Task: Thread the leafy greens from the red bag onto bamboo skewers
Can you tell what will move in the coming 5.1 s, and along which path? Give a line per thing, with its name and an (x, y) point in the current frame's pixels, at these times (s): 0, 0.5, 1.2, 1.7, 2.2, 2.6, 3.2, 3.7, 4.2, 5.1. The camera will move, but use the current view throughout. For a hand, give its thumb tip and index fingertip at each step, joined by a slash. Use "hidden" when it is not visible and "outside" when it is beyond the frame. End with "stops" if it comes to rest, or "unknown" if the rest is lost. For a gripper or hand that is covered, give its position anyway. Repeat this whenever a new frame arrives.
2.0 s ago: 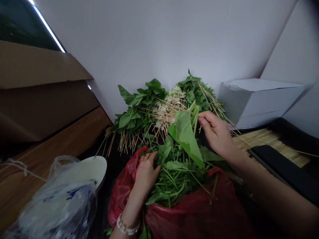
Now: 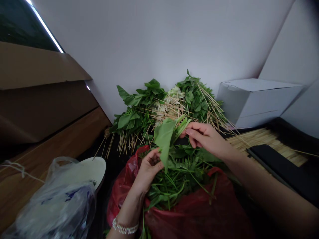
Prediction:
bamboo skewer with leafy greens: (170, 133) (177, 129) (169, 163) (168, 164) (167, 163) (167, 163) (166, 165) (166, 165) (186, 123) (185, 125)
leafy green sprig: (159, 153) (156, 161) (158, 163) (156, 164) (157, 164) (157, 164) (158, 165) (158, 166) (167, 123) (163, 122)
leafy green sprig: hidden hidden hidden hidden hidden hidden hidden hidden (165, 148) (159, 145)
left hand: (168, 162)/(163, 153) (156, 152)/(157, 149) (160, 153)/(159, 150) (158, 152)/(156, 150) (159, 152)/(159, 150) (159, 153)/(157, 152) (160, 155)/(159, 154) (159, 153)/(160, 153) (153, 157)/(155, 157) (153, 152)/(149, 147)
right hand: (186, 130)/(183, 137) (196, 128)/(192, 133) (182, 150)/(184, 158) (181, 150)/(181, 158) (180, 150)/(187, 158) (181, 150)/(186, 158) (180, 153)/(180, 161) (179, 151)/(181, 159) (199, 116)/(196, 122) (195, 119)/(192, 126)

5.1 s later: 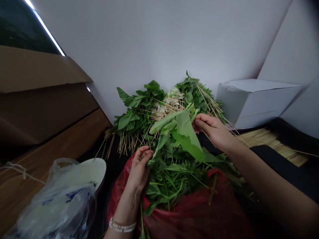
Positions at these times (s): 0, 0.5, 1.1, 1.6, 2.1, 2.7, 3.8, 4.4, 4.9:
bamboo skewer with leafy greens: (183, 126) (176, 127) (166, 154) (169, 162) (164, 166) stops
leafy green sprig: (162, 123) (158, 124) (146, 161) (147, 166) hidden hidden hidden hidden hidden
leafy green sprig: (159, 146) (163, 151) (145, 150) (142, 152) (146, 153) stops
left hand: (153, 153)/(148, 148) (164, 160)/(161, 153) (155, 156)/(149, 148) (149, 149)/(148, 149) (155, 151)/(154, 149) (155, 152)/(153, 150) stops
right hand: (193, 120)/(191, 127) (190, 123)/(188, 130) (176, 146)/(178, 153) (181, 149)/(187, 156) (177, 153)/(183, 160) stops

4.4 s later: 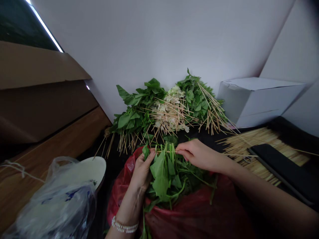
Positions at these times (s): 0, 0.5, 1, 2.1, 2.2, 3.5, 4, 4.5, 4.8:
bamboo skewer with leafy greens: (163, 165) (163, 165) (163, 165) (163, 167) (163, 168) (153, 155) (151, 77) (155, 84) (157, 87)
left hand: (157, 151)/(155, 151) (157, 152)/(154, 151) (157, 152)/(154, 151) (162, 155)/(159, 155) (162, 155)/(159, 154) (156, 153)/(151, 148) (152, 150)/(149, 141) (152, 150)/(152, 142) (155, 150)/(154, 144)
right hand: (179, 152)/(184, 161) (179, 151)/(183, 159) (181, 152)/(182, 160) (179, 155)/(179, 163) (178, 155)/(178, 162) (183, 140)/(179, 143) (187, 99)/(184, 103) unknown

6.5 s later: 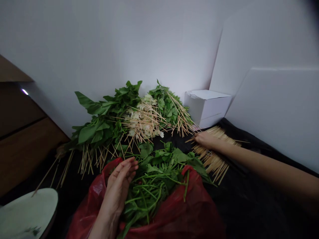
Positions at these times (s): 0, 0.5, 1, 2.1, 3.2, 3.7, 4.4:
bamboo skewer: hidden hidden (208, 137) hidden (185, 144) (177, 162) (177, 160)
thin green stem with leaves: hidden hidden hidden hidden (146, 155) (147, 180) (146, 181)
left hand: (132, 163)/(133, 159) (133, 163)/(133, 159) (133, 164)/(133, 159) (132, 164)/(134, 160) (131, 164)/(134, 162) (145, 173)/(148, 168) (139, 167)/(138, 163)
right hand: (199, 140)/(197, 143) (198, 139)/(194, 141) (193, 140)/(189, 141) unknown

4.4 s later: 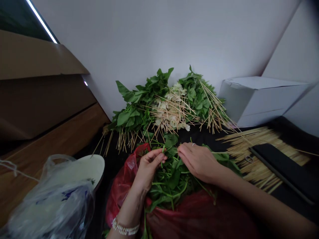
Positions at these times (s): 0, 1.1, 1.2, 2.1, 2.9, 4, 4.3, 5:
left hand: (166, 154)/(165, 150) (167, 156)/(164, 152) (167, 156)/(164, 152) (166, 155)/(164, 152) (163, 154)/(161, 151) (167, 158)/(163, 155) (169, 158)/(164, 156) (171, 160)/(167, 155)
right hand: (180, 154)/(180, 156) (183, 156)/(174, 152) (183, 156)/(174, 152) (182, 156)/(175, 154) (183, 154)/(176, 151) (183, 158)/(174, 154) (183, 159)/(174, 155) (183, 154)/(178, 154)

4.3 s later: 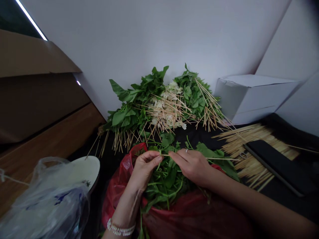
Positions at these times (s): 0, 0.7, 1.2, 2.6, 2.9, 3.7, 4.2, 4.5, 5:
bamboo skewer: (199, 157) (200, 152) (197, 152) (191, 152) (191, 152) (191, 152) (196, 157) (209, 145) (210, 144)
thin green stem with leaves: (167, 169) (170, 166) (170, 163) (167, 162) (167, 162) (167, 162) (165, 168) (173, 144) (174, 145)
small green leaf with stem: hidden hidden (158, 160) (159, 157) (158, 157) (158, 157) (159, 170) (165, 145) (167, 140)
left hand: (164, 157)/(160, 155) (166, 159)/(163, 154) (156, 149)/(160, 151) (158, 153)/(156, 149) (157, 152)/(156, 148) (158, 152)/(155, 149) (165, 158)/(163, 155) (166, 158)/(165, 155) (169, 161)/(170, 160)
right hand: (178, 158)/(170, 154) (179, 153)/(173, 153) (182, 156)/(177, 160) (179, 150)/(175, 153) (178, 151)/(174, 153) (178, 151)/(174, 153) (174, 156)/(170, 159) (186, 137)/(181, 138) (187, 136)/(183, 137)

